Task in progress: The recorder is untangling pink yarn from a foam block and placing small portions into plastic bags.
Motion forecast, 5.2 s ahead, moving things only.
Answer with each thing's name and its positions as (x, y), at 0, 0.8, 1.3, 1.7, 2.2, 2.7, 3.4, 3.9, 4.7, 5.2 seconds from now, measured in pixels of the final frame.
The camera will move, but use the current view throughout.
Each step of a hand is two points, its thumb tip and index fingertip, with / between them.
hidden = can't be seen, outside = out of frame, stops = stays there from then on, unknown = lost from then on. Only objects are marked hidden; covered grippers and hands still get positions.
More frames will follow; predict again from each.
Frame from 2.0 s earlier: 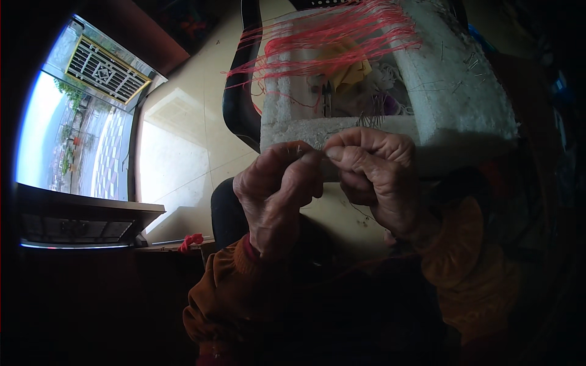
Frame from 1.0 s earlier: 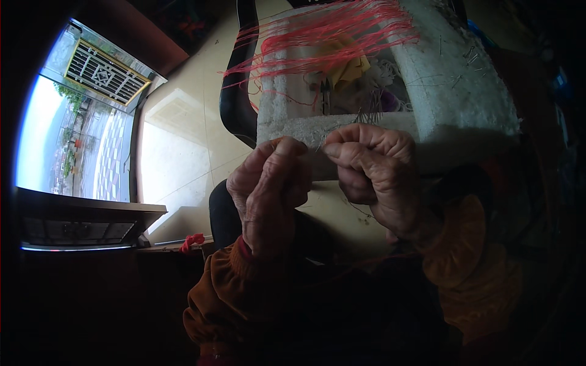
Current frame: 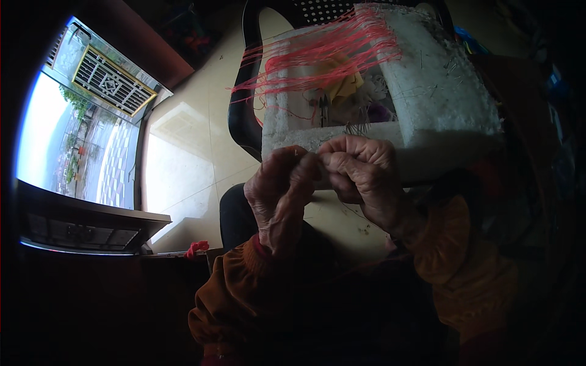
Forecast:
pink thread strand: (317, 155) (324, 195) (321, 193) (328, 161) (325, 150) (334, 153) (328, 154) (324, 155) (318, 153) (317, 162)
sewing needle: hidden hidden hidden hidden (304, 157) (308, 156) (305, 157) (303, 157) (314, 151) hidden
left hand: (303, 157)/(306, 151) (326, 204)/(326, 196) (305, 184)/(314, 186) (283, 164)/(297, 162) (285, 152)/(304, 149) (288, 154)/(307, 150) (309, 181)/(313, 178) (282, 157)/(298, 155) (296, 150)/(315, 151) (281, 147)/(295, 152)
right hand: (326, 155)/(317, 158) (334, 189)/(326, 193) (326, 198)/(322, 199) (342, 171)/(339, 174) (341, 161)/(334, 166) (338, 170)/(331, 172) (327, 197)/(322, 198) (344, 158)/(339, 166) (329, 157)/(323, 163) (327, 168)/(322, 164)

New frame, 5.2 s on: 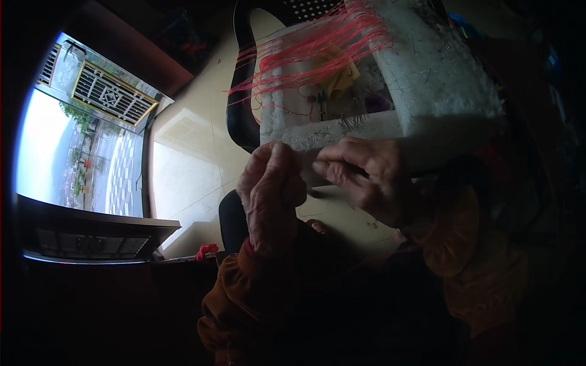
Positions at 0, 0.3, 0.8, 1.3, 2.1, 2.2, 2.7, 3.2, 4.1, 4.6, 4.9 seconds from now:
pink thread strand: (313, 161) (330, 125) (317, 129) (293, 120) (319, 119) (320, 123) (329, 123) (322, 118) (327, 190) (363, 295) (353, 332)
sewing needle: hidden hidden hidden hidden (322, 124) (324, 127) hidden hidden (333, 252) (339, 318) (311, 301)
left hand: (276, 148)/(291, 152) (242, 149)/(255, 152) (305, 133)/(302, 125) (217, 133)/(235, 131) (311, 134)/(308, 125) (308, 133)/(307, 123) (317, 129)/(317, 121) (307, 130)/(307, 126) (320, 240)/(319, 239) (329, 303)/(332, 305) (288, 292)/(303, 282)
right hand: (324, 166)/(318, 162) (338, 137)/(329, 128) (330, 134)/(322, 123) (334, 129)/(325, 121) (342, 127)/(324, 114) (342, 128)/(324, 116) (336, 125)/(325, 117) (337, 121)/(332, 117) (345, 123)/(336, 120) (343, 116)/(328, 113) (321, 261)/(292, 271)

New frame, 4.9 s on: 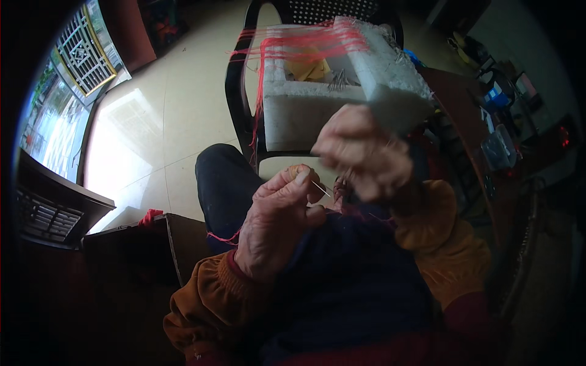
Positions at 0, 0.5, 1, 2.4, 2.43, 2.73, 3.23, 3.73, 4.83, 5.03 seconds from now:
pink thread strand: (362, 214) (332, 197) (357, 134) (391, 183) (388, 183) (373, 183) (406, 169) (417, 168) (479, 155) (477, 140)
sewing needle: (320, 188) (318, 156) hidden hidden hidden hidden hidden hidden hidden (471, 103)
left hand: (301, 178)/(312, 172) (293, 145)/(310, 142) (325, 200)/(327, 199) (295, 206)/(305, 187) (292, 206)/(302, 186) (273, 200)/(284, 166) (254, 200)/(259, 178) (216, 145)/(215, 136) (385, 108)/(379, 104) (416, 99)/(408, 94)
right hand: (330, 150)/(320, 140) (322, 160)/(315, 145) (418, 48)/(407, 49) (422, 180)/(419, 174) (416, 184)/(413, 177) (405, 190)/(406, 187) (463, 166)/(465, 169) (504, 170)/(505, 175) (505, 117)/(495, 115) (483, 102)/(473, 102)

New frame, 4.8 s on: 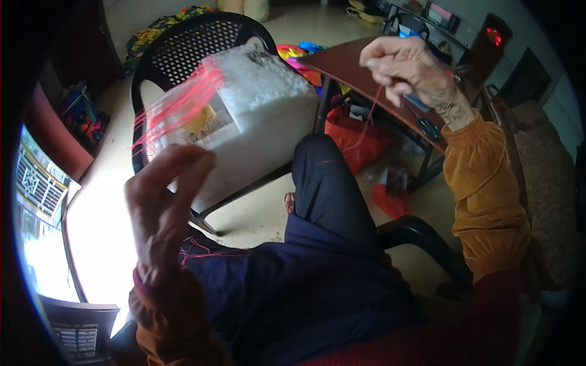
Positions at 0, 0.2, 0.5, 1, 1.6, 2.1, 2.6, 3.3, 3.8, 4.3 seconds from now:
pink thread strand: (368, 119) (337, 114) (303, 126) (270, 90) (310, 126) (286, 135) (282, 171) (298, 178) (293, 162) (294, 150)
sewing needle: hidden (307, 81) (254, 72) (284, 70) (305, 70) (277, 92) hidden hidden hidden hidden
left hand: (199, 166)/(205, 158) (222, 136)/(224, 130) (241, 116)/(249, 113) (209, 138)/(209, 154) (185, 141)/(187, 159) (215, 152)/(223, 158) (253, 171)/(258, 164) (234, 207)/(237, 205) (211, 207)/(215, 200) (189, 194)/(194, 189)
right hand: (375, 60)/(366, 65) (319, 70)/(312, 77) (268, 72)/(264, 80) (372, 10)/(361, 12) (327, 81)/(324, 81) (286, 95)/(280, 90) (318, 137)/(315, 140) (374, 128)/(374, 134) (383, 119)/(383, 127) (385, 118)/(384, 126)

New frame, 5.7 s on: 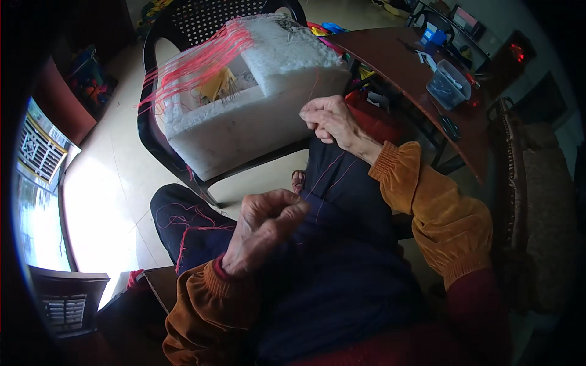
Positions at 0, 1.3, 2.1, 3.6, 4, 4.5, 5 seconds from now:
pink thread strand: (322, 176) (284, 134) (316, 85) (292, 118) (300, 144) (303, 137) (301, 153)
left hand: (302, 211)/(307, 212) (269, 117)/(267, 135) (238, 104)/(231, 124) (273, 120)/(276, 136) (283, 141)/(285, 154) (262, 152)/(265, 163) (292, 164)/(294, 170)
right hand: (306, 118)/(305, 124) (300, 126)/(295, 137) (423, 73)/(415, 77) (336, 114)/(317, 101) (310, 137)/(309, 144) (329, 109)/(321, 100) (301, 164)/(286, 148)

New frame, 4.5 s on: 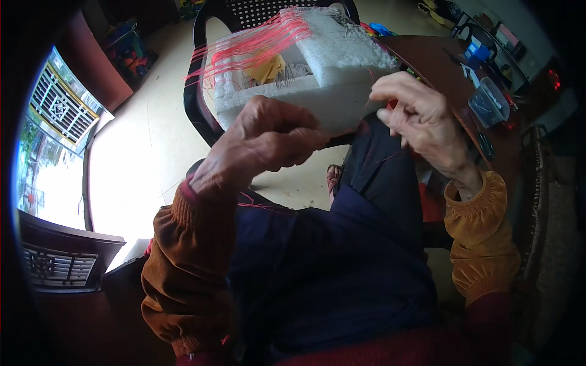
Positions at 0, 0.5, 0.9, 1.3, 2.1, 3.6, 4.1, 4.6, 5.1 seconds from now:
pink thread strand: (359, 130) (356, 144) (359, 142) (357, 147) (348, 140) (344, 174) (340, 164) (335, 153) (336, 174)
left hand: (320, 137)/(320, 149) (347, 153)/(346, 160) (299, 159)/(303, 171) (331, 148)/(329, 161) (334, 143)/(337, 151) (335, 184)/(323, 180) (335, 172)/(317, 175) (309, 160)/(305, 156) (297, 182)/(295, 177)
right hand: (385, 108)/(378, 99) (355, 155)/(341, 138) (375, 128)/(371, 134) (375, 128)/(372, 134) (355, 141)/(352, 146) (346, 170)/(343, 175) (348, 167)/(342, 173) (359, 164)/(351, 166) (347, 176)/(341, 181)

